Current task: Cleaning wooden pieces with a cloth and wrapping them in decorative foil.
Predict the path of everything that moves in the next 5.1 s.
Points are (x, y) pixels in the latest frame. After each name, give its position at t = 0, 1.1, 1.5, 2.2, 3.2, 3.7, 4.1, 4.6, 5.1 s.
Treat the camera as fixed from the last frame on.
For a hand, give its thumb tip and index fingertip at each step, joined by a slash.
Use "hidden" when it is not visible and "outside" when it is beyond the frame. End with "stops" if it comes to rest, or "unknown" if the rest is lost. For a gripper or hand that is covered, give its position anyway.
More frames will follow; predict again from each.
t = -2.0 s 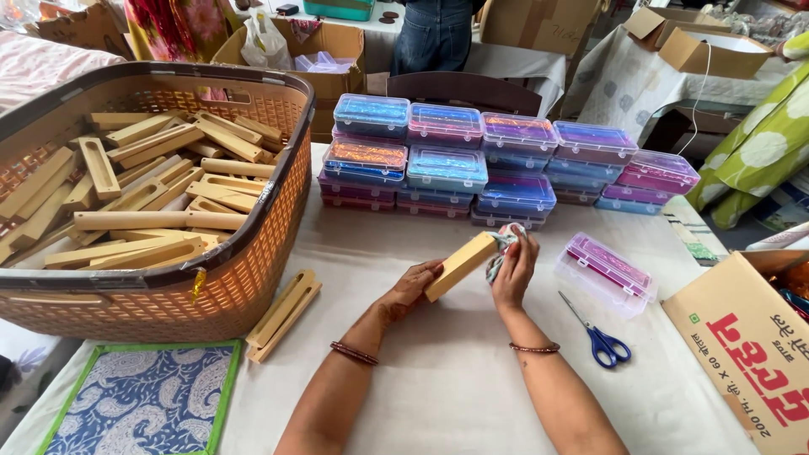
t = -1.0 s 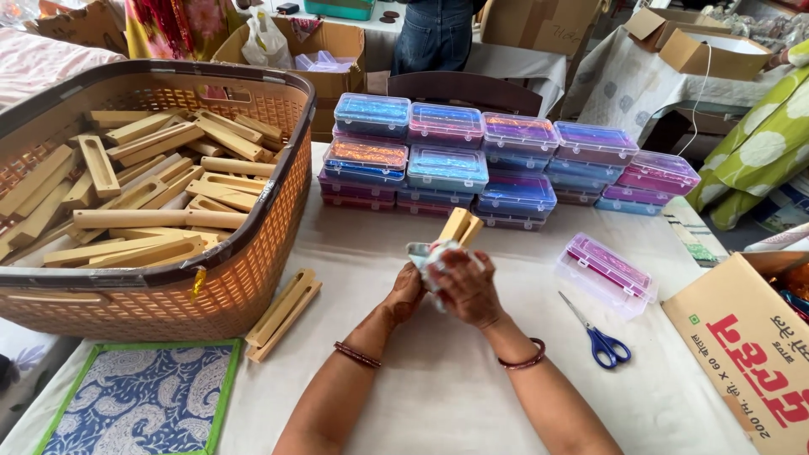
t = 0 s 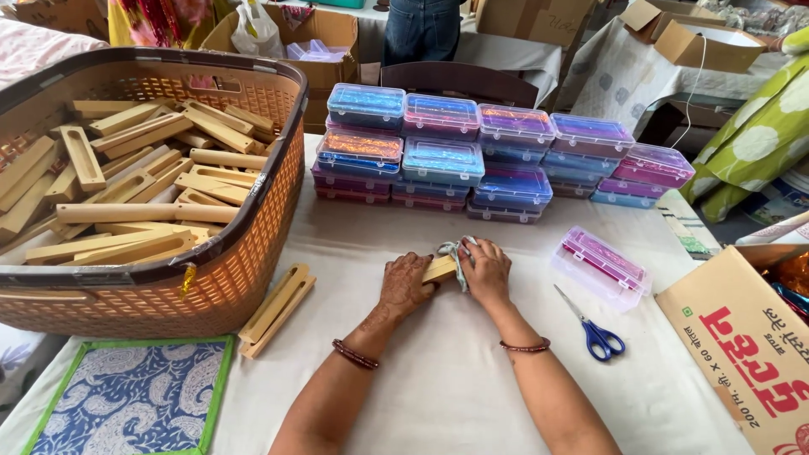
slotted wooden piece: (444, 267) (440, 250) (458, 262) (431, 273) (446, 269) (459, 263) (446, 268) (453, 264) (462, 264)
floral cleaning cloth: (458, 258) (411, 286) (480, 245) (437, 259) (469, 262) (426, 279) (471, 263) (437, 261) (420, 259)
left hand: (435, 287)/(430, 256) (426, 252)/(435, 248) (451, 274)/(455, 253) (429, 292)/(428, 237) (428, 293)/(417, 228) (427, 296)/(417, 228) (426, 293)/(419, 228) (426, 292)/(418, 228) (428, 277)/(424, 238)
right hand: (459, 253)/(466, 244) (413, 302)/(413, 287) (487, 241)/(492, 226) (443, 264)/(444, 249) (474, 257)/(471, 257) (430, 279)/(422, 268) (471, 255)/(474, 250) (439, 270)/(436, 263) (425, 275)/(423, 261)

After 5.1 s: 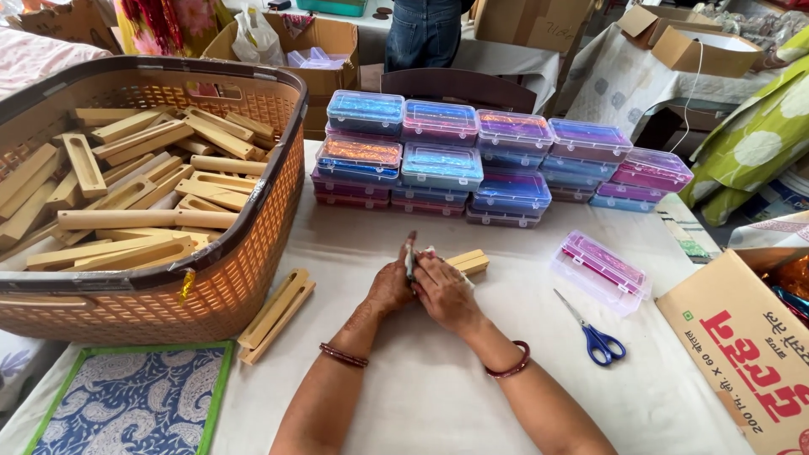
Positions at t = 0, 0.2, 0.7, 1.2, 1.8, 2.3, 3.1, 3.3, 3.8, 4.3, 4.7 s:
slotted wooden piece: (459, 264) (436, 272) (462, 261) (443, 274) (472, 244) (452, 257) (459, 242) (451, 268) (439, 268) (451, 269) (462, 269)
floral cleaning cloth: (417, 260) (443, 263) (416, 261) (453, 264) (434, 270) (484, 247) (422, 263) (469, 244) (444, 256) (440, 261) (490, 252)
left hand: (425, 278)/(421, 239) (426, 293)/(415, 229) (429, 292)/(414, 232) (438, 286)/(442, 253) (436, 267)/(447, 271) (439, 271)/(437, 252) (440, 269)/(446, 257) (449, 270)/(452, 256) (431, 279)/(427, 244) (440, 281)/(453, 268) (436, 279)/(445, 255)
right hand: (423, 276)/(420, 261) (442, 263)/(442, 248) (423, 274)/(421, 257) (455, 265)/(457, 253) (425, 287)/(434, 250) (486, 251)/(498, 228) (436, 276)/(429, 255) (468, 249)/(473, 230) (449, 263)/(453, 250) (454, 257)/(449, 247) (497, 249)/(496, 239)

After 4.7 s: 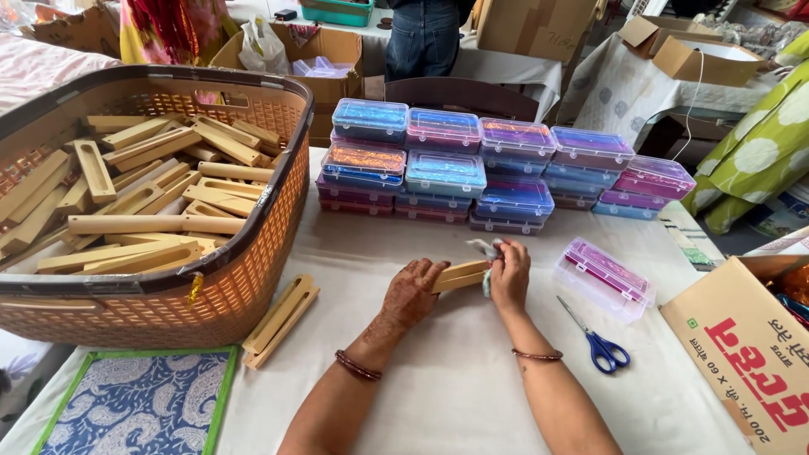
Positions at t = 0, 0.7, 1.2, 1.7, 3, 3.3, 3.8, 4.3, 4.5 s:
slotted wooden piece: (460, 276) (458, 271) (452, 265) (494, 261) (489, 271) (487, 270) (486, 267) (489, 262) (487, 260)
floral cleaning cloth: (488, 259) (475, 260) (481, 234) (526, 233) (520, 244) stops
right hand: (495, 256)/(494, 246) (478, 253)/(479, 242) (476, 248)/(480, 226) (495, 248)/(497, 232) outside outside outside outside outside

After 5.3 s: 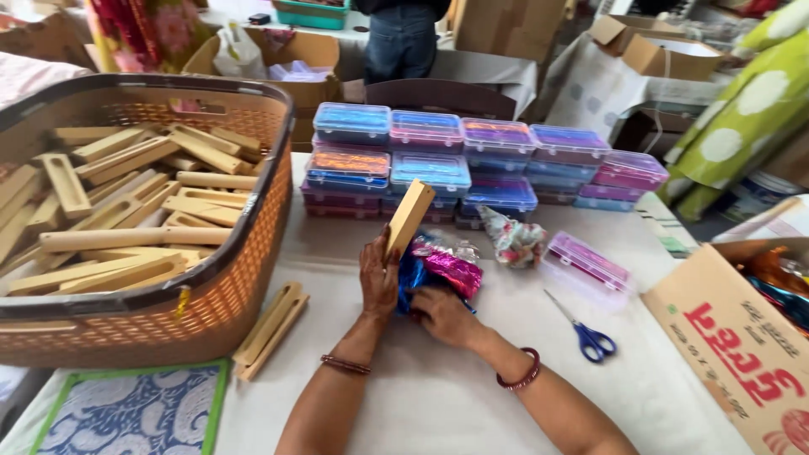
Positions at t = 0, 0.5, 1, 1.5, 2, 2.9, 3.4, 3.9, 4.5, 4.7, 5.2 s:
slotted wooden piece: (407, 221) (421, 237) (437, 244) (434, 263) (504, 260) stops
blue foil sheet: (417, 281) (422, 298) (422, 298) (422, 298) (425, 272) (462, 278) (808, 304) outside hidden hidden hidden
pink and silver foil sheet: (453, 265) (424, 264) (439, 261) (428, 237) (432, 235) (410, 254) (418, 251) stops
left hand: (396, 250)/(388, 227) (402, 252)/(403, 234) (417, 263)/(418, 241) (424, 275)/(413, 248) (417, 282)/(409, 265) (397, 268)/(390, 257) (409, 276)/(399, 267) (407, 279)/(402, 272) (407, 281)/(404, 270) (408, 280)/(404, 268) (409, 274)/(405, 270)
right hand: (418, 312)/(415, 301) (427, 288)/(429, 268) (430, 283)/(441, 266) (443, 279)/(449, 250) (443, 263)/(457, 234) (491, 277)/(472, 256) outside (791, 371)/(790, 365) outside outside/(808, 371) (799, 352)/(802, 348)

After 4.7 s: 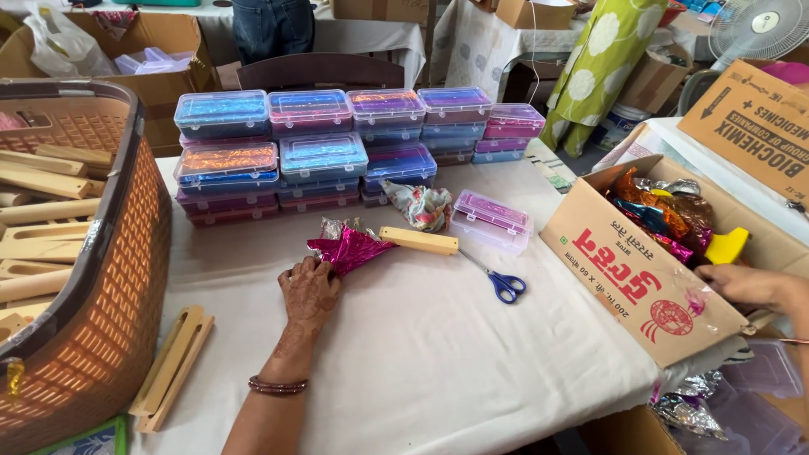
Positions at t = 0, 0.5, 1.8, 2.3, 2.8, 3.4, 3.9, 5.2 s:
slotted wooden piece: (418, 240) (418, 240) (397, 234) (398, 240) (404, 203) (351, 274) (346, 272) hidden
left hand: (335, 279)/(330, 268) (334, 272)/(330, 270) (329, 275)/(329, 258) (345, 297)/(329, 263) (351, 294)/(331, 264) (342, 291)/(331, 252) (342, 288)/(336, 265) (324, 271)/(318, 269)
right hand: (691, 299)/(684, 285) (676, 270)/(679, 266) (405, 237)/(406, 219) (399, 252)/(397, 226) (400, 225)/(413, 201) (364, 289)/(357, 264) (369, 308)/(359, 295) (375, 258)/(378, 255)

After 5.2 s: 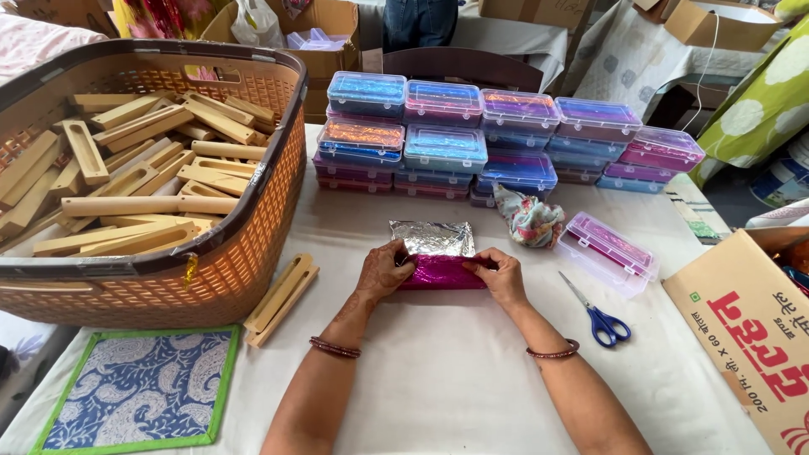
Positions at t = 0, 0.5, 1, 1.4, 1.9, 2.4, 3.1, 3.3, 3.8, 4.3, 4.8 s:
left hand: (414, 263)/(408, 260) (405, 261)/(402, 246) (401, 259)/(405, 234) (426, 262)/(426, 246) (427, 296)/(432, 272) (429, 283)/(424, 271) (428, 268)/(419, 273) stops
right hand: (466, 264)/(469, 262) (453, 279)/(453, 261) (444, 287)/(446, 254) (450, 285)/(446, 245) (452, 297)/(450, 278) (454, 287)/(446, 270) (470, 256)/(478, 256) (470, 252)/(483, 255) (471, 252)/(482, 249) (467, 252)/(473, 241) (460, 266)/(463, 251)

